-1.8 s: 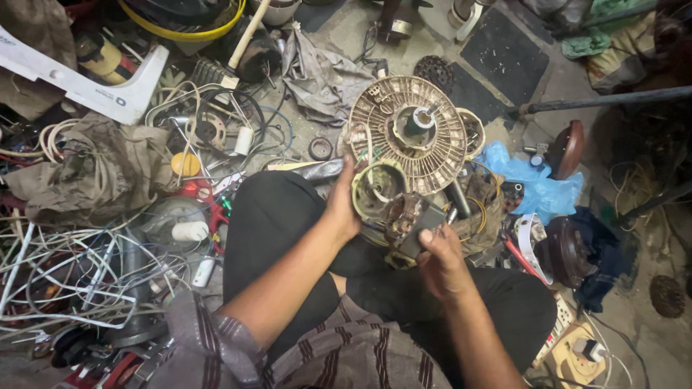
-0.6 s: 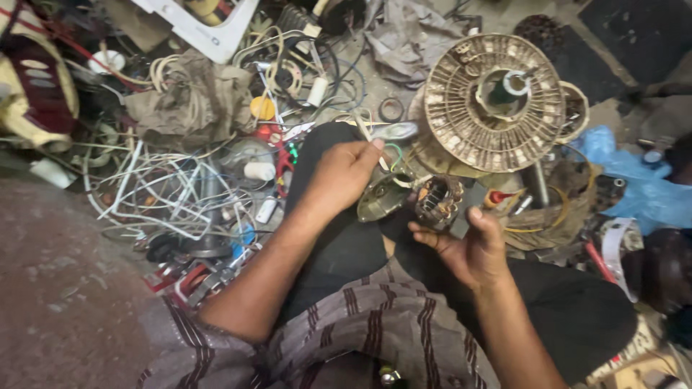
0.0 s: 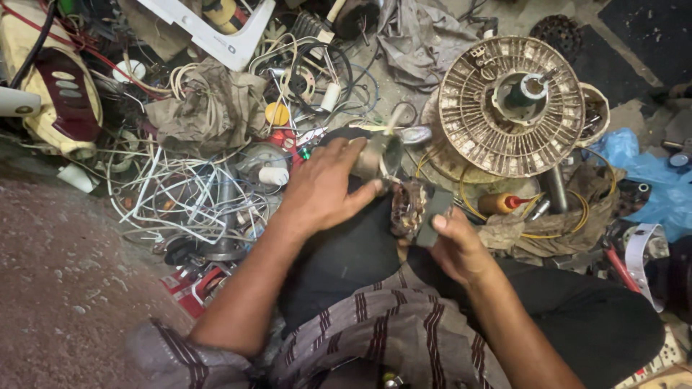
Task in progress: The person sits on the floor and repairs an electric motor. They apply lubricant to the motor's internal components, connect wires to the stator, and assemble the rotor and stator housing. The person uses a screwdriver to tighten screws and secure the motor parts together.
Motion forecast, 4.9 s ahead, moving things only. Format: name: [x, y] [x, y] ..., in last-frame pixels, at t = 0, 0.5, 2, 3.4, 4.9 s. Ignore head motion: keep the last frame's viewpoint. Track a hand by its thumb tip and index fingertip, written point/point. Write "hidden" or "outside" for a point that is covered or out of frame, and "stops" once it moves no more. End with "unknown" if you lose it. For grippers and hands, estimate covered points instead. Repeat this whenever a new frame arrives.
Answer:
round metal motor end cover with cream gearbox: [378, 158] [348, 150] [335, 138] [339, 167] [434, 196]
dark motor stator with copper windings and white lead: [419, 213] [431, 242] [430, 199] [379, 205] [440, 251]
left hand: [373, 186]/[357, 141] [322, 152]/[325, 110] [351, 150]/[298, 72] [331, 149]/[333, 126] [420, 182]/[448, 151]
right hand: [439, 221]/[405, 193] [449, 253]/[422, 211] [444, 209]/[420, 176] [375, 240]/[386, 179] [455, 234]/[470, 213]

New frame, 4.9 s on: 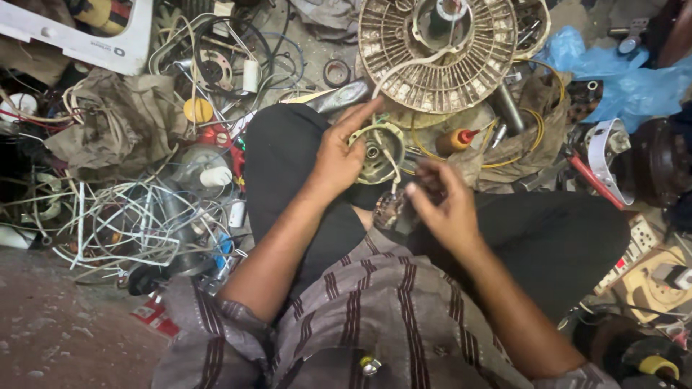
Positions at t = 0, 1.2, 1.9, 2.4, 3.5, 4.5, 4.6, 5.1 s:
round metal motor end cover with cream gearbox: [376, 153] [386, 149] [387, 145] [386, 144] [382, 149] [392, 166] [396, 174] [388, 171]
left hand: [359, 140]/[378, 99] [369, 137]/[386, 101] [376, 132]/[386, 101] [375, 128]/[384, 98] [377, 127]/[375, 104] [382, 162]/[386, 132] [380, 170]/[388, 139] [377, 167]/[387, 134]
right hand: [409, 188]/[420, 161] [409, 181]/[400, 176] [407, 184]/[395, 182] [408, 198]/[392, 196] [399, 205]/[385, 199] [408, 182]/[409, 182] [408, 185]/[418, 177] [380, 238]/[417, 177]

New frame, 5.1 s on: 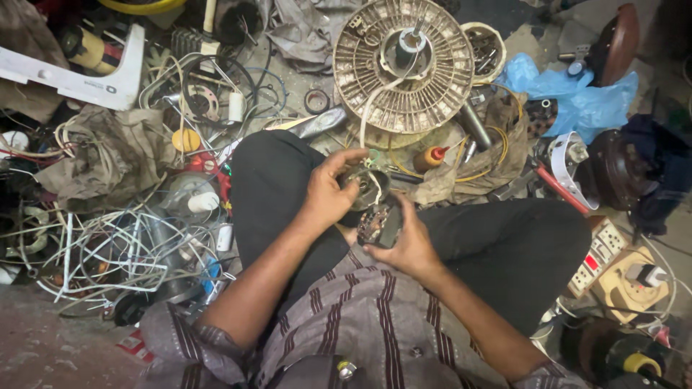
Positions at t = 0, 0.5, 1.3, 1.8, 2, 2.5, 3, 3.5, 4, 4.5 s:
round metal motor end cover with cream gearbox: [367, 184] [369, 195] [369, 201] [367, 197] [366, 193] [371, 190] [369, 175] [374, 178] [380, 152] [383, 148]
dark motor stator with copper windings and white lead: [379, 225] [397, 220] [393, 208] [388, 200] [385, 199] [390, 197] [401, 191] [409, 178] [402, 164] [407, 160]
left hand: [356, 181]/[363, 150] [361, 191]/[340, 135] [334, 159]/[337, 158] [355, 169]/[358, 166] [353, 167]/[357, 165] [365, 182]/[365, 163] [376, 176]/[371, 160] [350, 155]/[361, 142] [380, 145]/[377, 129] [388, 152]/[377, 129]
right hand: [364, 248]/[395, 188] [389, 248]/[405, 185] [380, 237]/[398, 178] [372, 228]/[399, 172] [368, 225]/[396, 173] [371, 219]/[399, 173] [379, 217]/[415, 166] [385, 205]/[417, 154] [370, 185]/[419, 133] [383, 185]/[420, 128]

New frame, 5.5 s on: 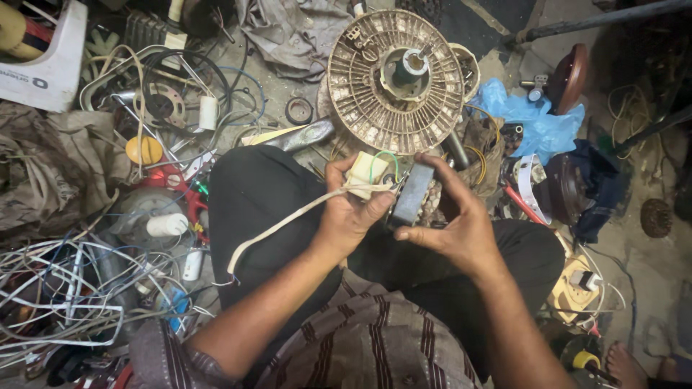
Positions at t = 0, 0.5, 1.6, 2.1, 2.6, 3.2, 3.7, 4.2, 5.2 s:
round metal motor end cover with cream gearbox: [374, 178] [370, 179] [376, 190] [378, 187] [382, 187] [381, 191] [386, 199] [407, 178] [438, 182]
dark motor stator with copper windings and white lead: [415, 194] [405, 187] [419, 203] [417, 200] [421, 210] [415, 218] [422, 227] [451, 190] [477, 186]
left hand: [386, 196]/[360, 161] [380, 182]/[364, 163] [386, 200]/[367, 166] [389, 198]/[365, 165] [389, 207]/[370, 169] [381, 215]/[367, 169] [385, 225]/[377, 177] [420, 191]/[392, 153] [451, 214]/[420, 155]
right hand: [397, 239]/[422, 160] [385, 221]/[417, 154] [401, 238]/[431, 168] [398, 226]/[427, 167] [393, 243]/[438, 168] [385, 258]/[425, 196] [393, 260]/[447, 184] [440, 199]/[467, 163] [529, 167]/[485, 148]

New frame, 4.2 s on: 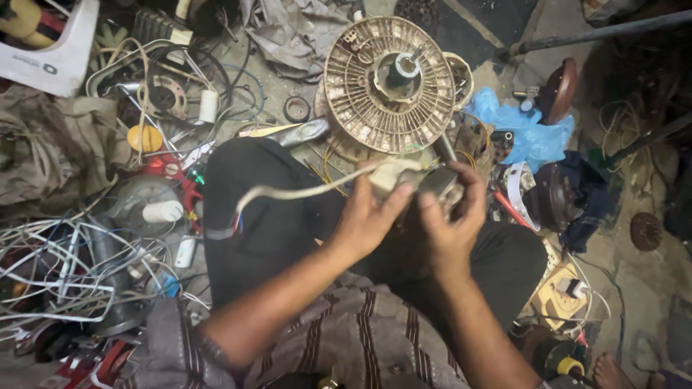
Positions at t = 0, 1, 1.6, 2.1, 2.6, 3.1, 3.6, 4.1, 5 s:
round metal motor end cover with cream gearbox: [396, 180] [423, 184] [464, 197] [471, 177] [376, 81] outside outside [365, 0] outside
dark motor stator with copper windings and white lead: [436, 190] [460, 189] [510, 225] [513, 205] [379, 115] [336, 15] [314, 5] [318, 19] [313, 26]
left hand: [407, 192]/[383, 158] [436, 214]/[408, 158] [476, 235]/[453, 159] [485, 220]/[468, 135] [364, 90]/[362, 72] outside outside outside outside
right hand: [425, 198]/[451, 166] [507, 170]/[468, 154] [570, 223]/[547, 175] [553, 211]/[538, 165] [415, 94]/[424, 59] [355, 12]/outside outside [316, 22]/outside [299, 26]/outside

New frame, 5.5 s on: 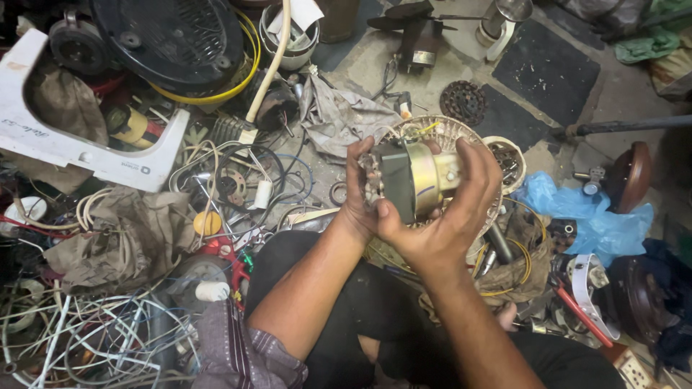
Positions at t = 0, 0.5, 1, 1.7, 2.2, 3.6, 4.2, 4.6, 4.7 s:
round metal motor end cover with cream gearbox: [432, 175] [432, 183] [442, 203] [505, 257] [492, 254] [483, 248] [488, 247] [488, 252] [488, 254]
dark motor stator with copper windings and white lead: [390, 182] [386, 189] [392, 198] [458, 238] [444, 236] [442, 234] [448, 232] stops
left hand: [359, 136]/[431, 147] [361, 137]/[433, 151] [382, 144]/[456, 169] [444, 180]/[464, 204] [448, 190]/[469, 216] [451, 195]/[460, 210] [465, 207]/[479, 212] [460, 202]/[478, 216] [457, 199]/[476, 216]
right hand: [379, 199]/[466, 143] [373, 211]/[469, 153] [431, 248]/[508, 170] [472, 279]/[506, 227] [460, 276]/[502, 230] [453, 273]/[493, 227] [460, 275]/[500, 221] [475, 275]/[498, 229] [475, 275]/[496, 230]

